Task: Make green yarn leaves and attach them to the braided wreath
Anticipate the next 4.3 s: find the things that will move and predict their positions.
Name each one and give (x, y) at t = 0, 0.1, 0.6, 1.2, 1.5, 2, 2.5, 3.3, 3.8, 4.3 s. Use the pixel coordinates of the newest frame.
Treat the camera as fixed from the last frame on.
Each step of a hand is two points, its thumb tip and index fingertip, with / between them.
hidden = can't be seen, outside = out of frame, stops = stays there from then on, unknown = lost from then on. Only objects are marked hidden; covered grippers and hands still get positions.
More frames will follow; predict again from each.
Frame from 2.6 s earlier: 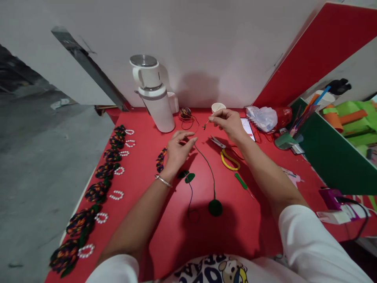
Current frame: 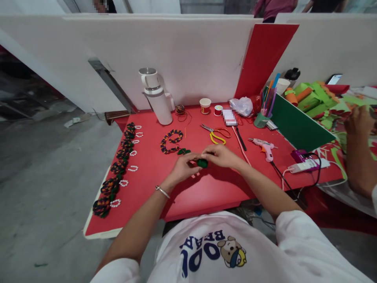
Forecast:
green yarn ball: (202, 164) (197, 152) (196, 140) (206, 97) (204, 102) stops
green-handled crochet hook: (226, 151) (226, 151) (226, 151) (226, 151) (226, 151) (226, 151) (226, 151) (225, 151) (227, 156) (217, 92)
left hand: (202, 166)/(200, 157) (198, 158)/(194, 149) (196, 145)/(191, 138) (183, 119)/(181, 117) (178, 123)/(177, 122) (175, 145)/(178, 144) (180, 156)/(183, 154) (187, 155)/(189, 156) (191, 153)/(194, 154) (194, 136)/(196, 137)
right hand: (201, 156)/(202, 161) (201, 150)/(203, 157) (198, 137)/(193, 137) (203, 100)/(203, 97) (203, 101)/(202, 94) (197, 154)/(195, 154) (187, 149)/(186, 148) (225, 154)/(226, 152) (231, 162)/(229, 161) (211, 91)/(210, 91)

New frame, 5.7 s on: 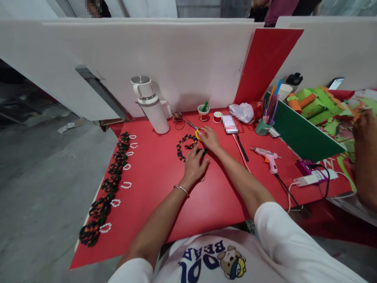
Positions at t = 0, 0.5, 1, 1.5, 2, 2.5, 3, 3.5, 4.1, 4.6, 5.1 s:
multicolored braided wreath: (187, 146) (187, 146) (190, 146) (191, 151) (197, 160) stops
green yarn leaves: (203, 154) (201, 152) (211, 148) stops
yellow-handled scissors: (197, 132) (199, 132) (199, 132) (199, 132) (198, 132) (205, 133) (204, 130) stops
multicolored yarn ball: (177, 117) (177, 117) (177, 117) (177, 117) (177, 117) (178, 112) (177, 119) (176, 129) (186, 140) (180, 138) (191, 146)
left hand: (206, 157)/(204, 150) (186, 152)/(186, 148) (197, 157)/(197, 150) (197, 166)/(197, 154) (186, 141)/(187, 139) (182, 112)/(176, 109) unknown
right hand: (200, 133)/(199, 130) (202, 154)/(200, 151) (211, 155)/(205, 152) (217, 155)/(215, 157) (205, 138)/(202, 129) (207, 136)/(208, 129) (204, 132)/(207, 128) (182, 137)/(178, 132) (203, 144)/(197, 125) (189, 157)/(190, 164) (199, 153)/(199, 158)

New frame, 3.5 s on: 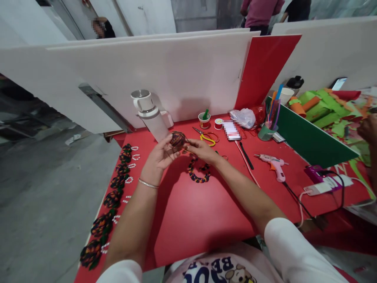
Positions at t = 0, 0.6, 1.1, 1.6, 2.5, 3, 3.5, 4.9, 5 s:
multicolored braided wreath: (199, 170) (199, 170) (199, 170) (199, 170) (199, 170) (199, 170) (199, 170) (206, 165) (206, 164)
multicolored yarn ball: (177, 141) (187, 153) (181, 150) (193, 158) (194, 162) (204, 173) (205, 159) (204, 117) (204, 117)
left hand: (173, 135)/(176, 135) (183, 148)/(185, 147) (186, 153)/(178, 146) (197, 169)/(190, 155) (200, 171)/(194, 158) (200, 176)/(202, 160) (203, 161)/(201, 150) (201, 166)/(202, 166) (203, 171)/(204, 168)
right hand: (184, 148)/(179, 143) (205, 155)/(198, 136) (191, 169)/(192, 176) (201, 163)/(202, 169) (200, 168)/(202, 175) (204, 163)/(202, 165) (200, 165)/(202, 148) (215, 158)/(216, 154) (215, 158)/(215, 154)

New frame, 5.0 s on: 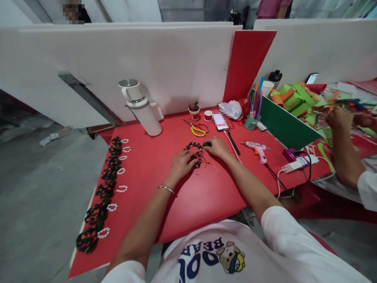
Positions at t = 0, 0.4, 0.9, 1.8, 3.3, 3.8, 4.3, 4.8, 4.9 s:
multicolored braided wreath: (197, 153) (192, 153) (189, 152) (188, 153) (180, 156) stops
green yarn leaves: (207, 145) (208, 144) (209, 142) (198, 151) (192, 154) (188, 138) stops
left hand: (195, 158)/(195, 156) (185, 153)/(188, 151) (179, 161)/(183, 157) (193, 161)/(194, 157) (194, 164)/(191, 153) (192, 168)/(189, 154) (191, 168)/(189, 156) stops
right hand: (205, 147)/(205, 143) (203, 148)/(201, 143) (209, 151)/(204, 150) (199, 153)/(194, 150) (195, 160)/(190, 155) (199, 165)/(198, 159) (193, 177)/(192, 171) (193, 134)/(193, 130) (188, 137)/(190, 133)

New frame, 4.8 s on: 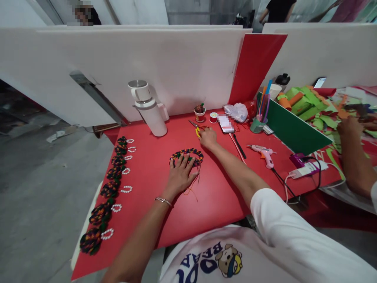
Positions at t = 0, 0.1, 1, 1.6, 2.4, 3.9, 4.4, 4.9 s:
multicolored braided wreath: (187, 158) (187, 158) (188, 147) (198, 141) stops
yellow-handled scissors: (197, 130) (194, 133) (185, 126) stops
orange-red yarn strand: (191, 191) (191, 191) (191, 191) (191, 191) (203, 166) (209, 159) (201, 161) (201, 161)
left hand: (196, 172)/(195, 159) (197, 173)/(196, 159) (201, 161)/(200, 149) (194, 185)/(195, 166) (195, 166)/(195, 163) (207, 153)/(208, 159) (197, 169)/(198, 161) (214, 184)/(211, 186)
right hand: (198, 136)/(198, 132) (193, 139)/(195, 135) (192, 137)/(188, 134) (203, 180)/(198, 175) (209, 165)/(210, 166) (209, 158)/(207, 160) (268, 210)/(276, 217) (240, 154)/(240, 157)

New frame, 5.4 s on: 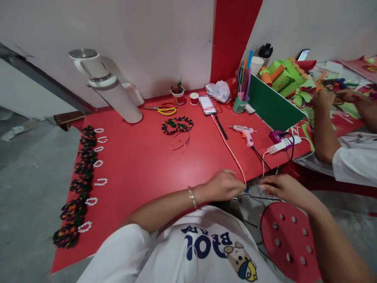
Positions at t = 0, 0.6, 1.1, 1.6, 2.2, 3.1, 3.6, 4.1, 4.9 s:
orange-red yarn strand: (178, 145) (178, 145) (178, 145) (179, 146) (180, 138) (183, 139) (178, 141) stops
left hand: (242, 190)/(243, 194) (191, 154)/(190, 144) (221, 207)/(225, 189) (172, 152)/(175, 152) (182, 145)/(180, 138) (183, 134)/(183, 136) (200, 156)/(199, 156) unknown

